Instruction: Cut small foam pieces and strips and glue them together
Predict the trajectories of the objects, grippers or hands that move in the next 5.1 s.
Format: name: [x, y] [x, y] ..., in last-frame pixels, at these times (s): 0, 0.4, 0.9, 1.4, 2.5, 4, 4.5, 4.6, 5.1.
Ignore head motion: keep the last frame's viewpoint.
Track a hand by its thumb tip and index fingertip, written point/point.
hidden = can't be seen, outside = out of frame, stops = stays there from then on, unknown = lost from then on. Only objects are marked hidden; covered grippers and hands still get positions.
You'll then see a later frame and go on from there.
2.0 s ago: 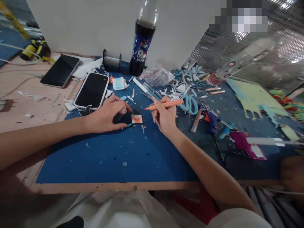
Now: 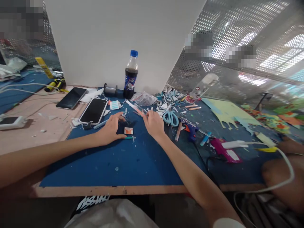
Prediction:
green craft knife: [144, 116] [144, 116] [144, 116] [148, 115] [130, 119] [139, 118] [135, 119] stops
left hand: [128, 136]/[124, 114] [128, 132]/[130, 118] [132, 130]/[133, 115] [124, 126]/[129, 122] [124, 135]/[124, 116] [126, 132]/[127, 114] [126, 133]/[130, 125] stops
right hand: [144, 113]/[146, 116] [148, 118]/[153, 114] [152, 124]/[155, 119] [155, 122]/[154, 122] [131, 124]/[129, 129] [132, 121]/[132, 125] [130, 121]/[132, 129] stops

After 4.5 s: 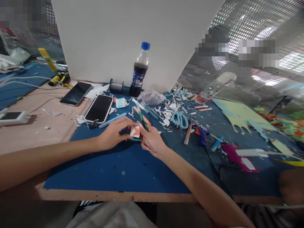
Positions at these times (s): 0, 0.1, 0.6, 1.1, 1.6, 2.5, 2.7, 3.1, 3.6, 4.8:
small white and orange foam piece: [135, 132] [135, 131] [135, 130] [134, 129] [131, 125] [130, 124] [130, 124] [130, 126] [128, 125] [131, 128]
green craft knife: [143, 120] [144, 119] [144, 119] [145, 119] [151, 114] [144, 125] [143, 125] stops
left hand: [134, 135]/[138, 126] [134, 134]/[137, 126] [134, 136]/[138, 125] [135, 136]/[137, 124] [131, 132]/[135, 120] [131, 131]/[135, 118] [131, 132]/[135, 118] [130, 133]/[135, 120] [129, 133]/[133, 118] [131, 134]/[137, 121]
right hand: [138, 123]/[140, 131] [138, 123]/[141, 131] [138, 121]/[140, 129] [144, 119]/[141, 128] [149, 121]/[151, 125] [143, 126]/[140, 129] [143, 127]/[141, 130] [143, 127]/[141, 131] [143, 127]/[140, 130] [146, 130]/[139, 130]

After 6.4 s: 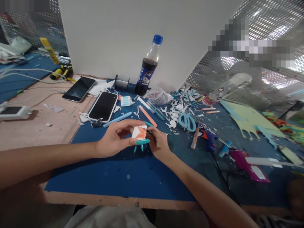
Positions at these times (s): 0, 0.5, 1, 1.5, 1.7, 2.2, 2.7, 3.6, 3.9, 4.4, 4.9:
small white and orange foam piece: [140, 132] [141, 133] [142, 132] [145, 132] [145, 132] [146, 133] [145, 121] [137, 124] stops
green craft knife: [149, 132] [150, 133] [150, 133] hidden hidden hidden [153, 126] [145, 129] stops
left hand: [140, 143]/[145, 124] [141, 142]/[147, 126] [143, 141]/[149, 124] [146, 141]/[150, 125] [147, 141]/[151, 125] [150, 142]/[152, 128] [146, 135]/[144, 110] [136, 128]/[141, 119] [135, 126]/[140, 118] [136, 130]/[139, 115] [137, 130]/[141, 118]
right hand: [148, 132]/[145, 135] [148, 133]/[145, 135] [148, 133]/[145, 135] [150, 134]/[144, 133] [149, 133]/[144, 133] [149, 134]/[142, 131] [152, 128]/[147, 125] [146, 130]/[144, 130] stops

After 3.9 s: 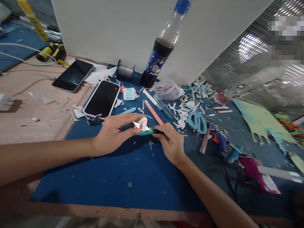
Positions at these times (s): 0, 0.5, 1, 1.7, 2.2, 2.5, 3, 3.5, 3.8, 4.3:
small white and orange foam piece: [142, 124] [143, 125] [143, 127] [143, 127] [142, 128] stops
green craft knife: [152, 130] [151, 129] [152, 130] [152, 130] [152, 129] [152, 129] [153, 129] [154, 129] [161, 126] [162, 128]
left hand: [140, 129]/[147, 120] [142, 134]/[148, 118] [143, 134]/[149, 121] [142, 135]/[150, 123] [143, 135]/[150, 122] [143, 136]/[149, 125] [143, 137]/[150, 128] [142, 137]/[151, 127] [143, 139]/[151, 128] [144, 136]/[146, 125]
right hand: [155, 131]/[151, 130] [156, 129]/[152, 130] [156, 129]/[152, 130] [157, 130]/[152, 131] [157, 129]/[153, 130] [157, 129]/[153, 130] [157, 130]/[153, 130] [157, 130]/[155, 130] [161, 128]/[161, 128] [153, 133]/[154, 129]

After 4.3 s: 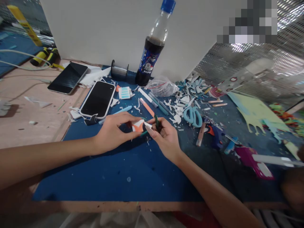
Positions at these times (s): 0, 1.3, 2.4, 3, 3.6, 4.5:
green craft knife: [157, 123] [156, 120] [153, 124] [154, 117] [152, 121] [149, 120]
left hand: [141, 131]/[142, 120] [135, 128]/[146, 112] [141, 137]/[145, 110] [142, 139]/[145, 115] [140, 131]/[140, 117] [139, 130]/[140, 117]
right hand: [148, 127]/[150, 125] [148, 123]/[155, 129] [146, 127]/[154, 135] [154, 123]/[153, 128] [156, 126]/[152, 128] [154, 126]/[151, 128]

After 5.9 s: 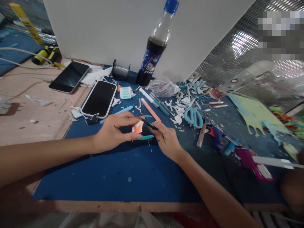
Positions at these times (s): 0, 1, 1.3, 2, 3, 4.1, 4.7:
small white and orange foam piece: [138, 127] [143, 120] [140, 121] [139, 125] [141, 126] stops
green craft knife: [148, 124] [152, 127] [148, 128] stops
left hand: [142, 136]/[146, 123] [142, 134]/[145, 109] [140, 130]/[145, 114] [140, 132]/[146, 117] [140, 134]/[147, 119] [140, 134]/[144, 123] [141, 135]/[142, 124]

